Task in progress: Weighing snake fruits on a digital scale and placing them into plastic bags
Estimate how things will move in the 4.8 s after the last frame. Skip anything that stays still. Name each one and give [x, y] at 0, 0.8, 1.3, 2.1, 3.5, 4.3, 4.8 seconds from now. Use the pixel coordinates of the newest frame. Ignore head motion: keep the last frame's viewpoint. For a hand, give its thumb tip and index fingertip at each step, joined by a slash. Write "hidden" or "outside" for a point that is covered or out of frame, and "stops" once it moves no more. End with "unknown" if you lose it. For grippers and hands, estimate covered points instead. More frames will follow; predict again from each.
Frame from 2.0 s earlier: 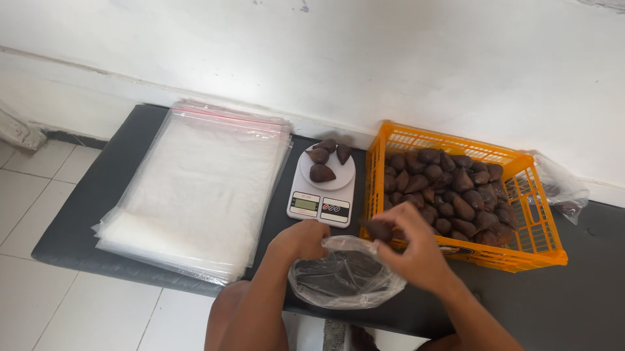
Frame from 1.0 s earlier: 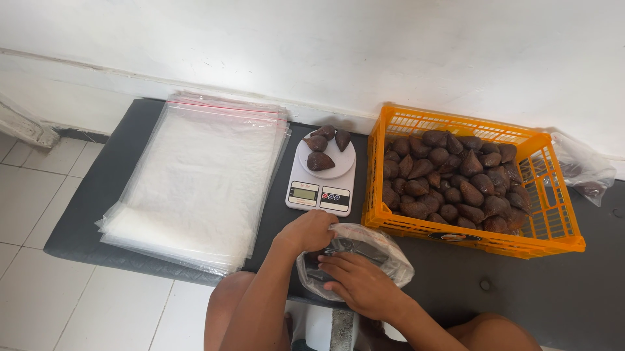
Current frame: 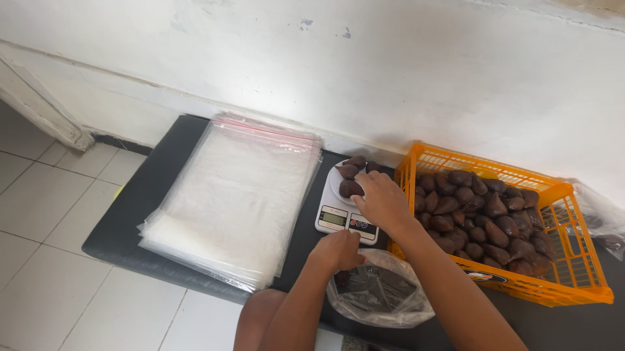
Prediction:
brown snake fruit: [350, 189] [345, 192] [385, 253] [355, 276] stops
brown snake fruit: [347, 171] [347, 171] [347, 171] [347, 171] [347, 171] [339, 174] [373, 233]
left hand: [366, 260]/[354, 243] [362, 258]/[354, 244] [363, 261]/[352, 248] [378, 246]/[364, 248] [339, 198]/[350, 207] [325, 177]/[330, 179] [344, 195]/[344, 193]
right hand: [354, 199]/[357, 179] [350, 193]/[343, 186] [381, 265]/[373, 248] [381, 282]/[381, 264] [431, 211]/[407, 225] [344, 185]/[338, 173] [374, 242]/[372, 223]

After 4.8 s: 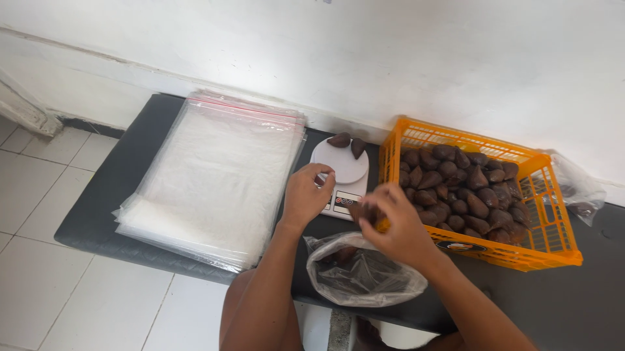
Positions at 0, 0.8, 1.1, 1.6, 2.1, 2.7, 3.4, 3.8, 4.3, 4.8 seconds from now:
brown snake fruit: [361, 212] [370, 263] [373, 259] [374, 251] [364, 245] stops
brown snake fruit: [357, 147] [357, 147] [357, 147] [357, 147] [357, 147] [357, 147] [356, 147] [350, 159] [373, 220] [382, 264]
left hand: [331, 175]/[332, 173] [359, 250]/[355, 236] [349, 244]/[353, 227] [351, 237]/[352, 223] [355, 232]/[359, 222] [361, 224]/[359, 211] [335, 194]/[330, 185] [338, 196]/[333, 187] [338, 208]/[333, 198] [368, 249]/[378, 235]
right hand: [363, 220]/[360, 202] [375, 276]/[380, 270] [378, 269]/[384, 266] [377, 260]/[372, 254] [373, 267]/[372, 262] [393, 252]/[391, 253] [352, 159]/[354, 143] [351, 173]/[353, 155] [361, 223]/[363, 217] [382, 277]/[385, 261]

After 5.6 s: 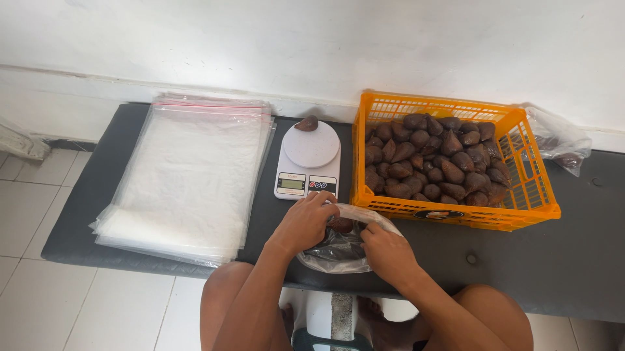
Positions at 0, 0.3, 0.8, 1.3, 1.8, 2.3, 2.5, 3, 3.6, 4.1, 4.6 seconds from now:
brown snake fruit: [304, 242] [304, 242] [304, 242] [304, 242] [304, 242] [304, 242] [304, 242] [304, 242] [309, 239] [311, 231] hidden
brown snake fruit: [362, 232] [363, 231] [365, 229] [365, 229] hidden hidden hidden hidden [371, 229] [374, 238] hidden
brown snake fruit: [308, 124] [308, 124] [308, 124] [308, 124] [309, 134] [347, 235] [352, 240] [356, 240] [355, 241] [356, 246] hidden
left hand: [325, 216]/[336, 217] [326, 212]/[337, 213] [311, 186]/[317, 177] [281, 169]/[281, 153] [277, 164]/[277, 151] [289, 180]/[292, 170] [304, 189]/[306, 181] [299, 214]/[284, 237] [302, 222]/[312, 219] [304, 226]/[307, 214] [283, 220]/[294, 217]
right hand: [365, 244]/[364, 241] [377, 239]/[376, 235] [408, 220]/[398, 212] [318, 133]/[315, 114] [314, 141]/[309, 129] [348, 249]/[350, 236] [358, 250]/[359, 244] [420, 232]/[415, 230] [401, 239]/[382, 230] [405, 243]/[392, 232] [407, 233]/[409, 231]

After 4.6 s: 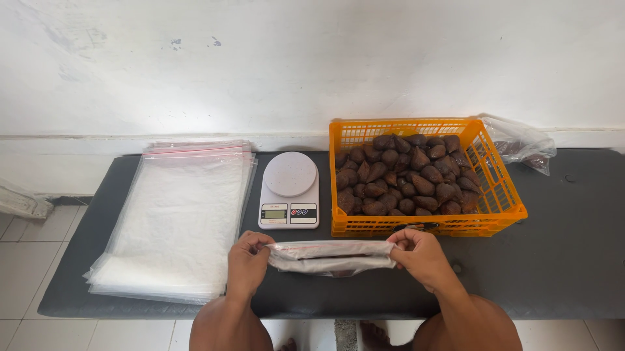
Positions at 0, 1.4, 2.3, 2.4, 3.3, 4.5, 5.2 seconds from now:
clear plastic zip bag: [332, 257] [337, 252] [338, 246] [340, 243] [344, 248] [344, 251] [339, 251]
left hand: [265, 250]/[275, 246] [278, 246]/[279, 243] [276, 235]/[276, 231] [277, 237]/[282, 227] [287, 248]/[294, 240] [290, 252]/[292, 249] [269, 248]/[282, 239]
right hand: [384, 249]/[386, 247] [408, 239]/[401, 239] [409, 240]/[401, 233] [406, 236]/[402, 233] [421, 237]/[403, 227] [405, 255]/[404, 227] [405, 253]/[400, 235]

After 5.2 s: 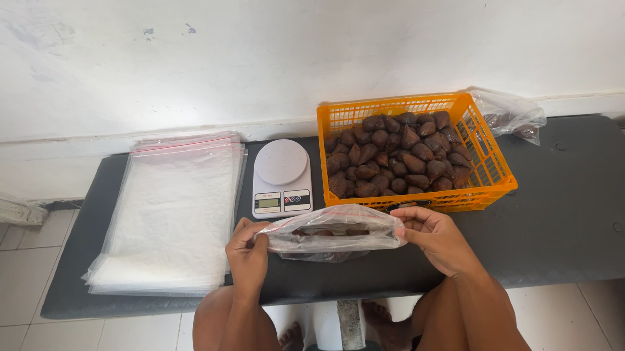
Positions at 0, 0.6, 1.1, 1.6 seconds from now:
left hand: [262, 236]/[274, 226] [276, 237]/[288, 224] [255, 239]/[263, 224] [260, 228]/[277, 223]
right hand: [396, 231]/[391, 214] [402, 225]/[403, 210] [423, 217]/[421, 211] [422, 214]/[407, 206]

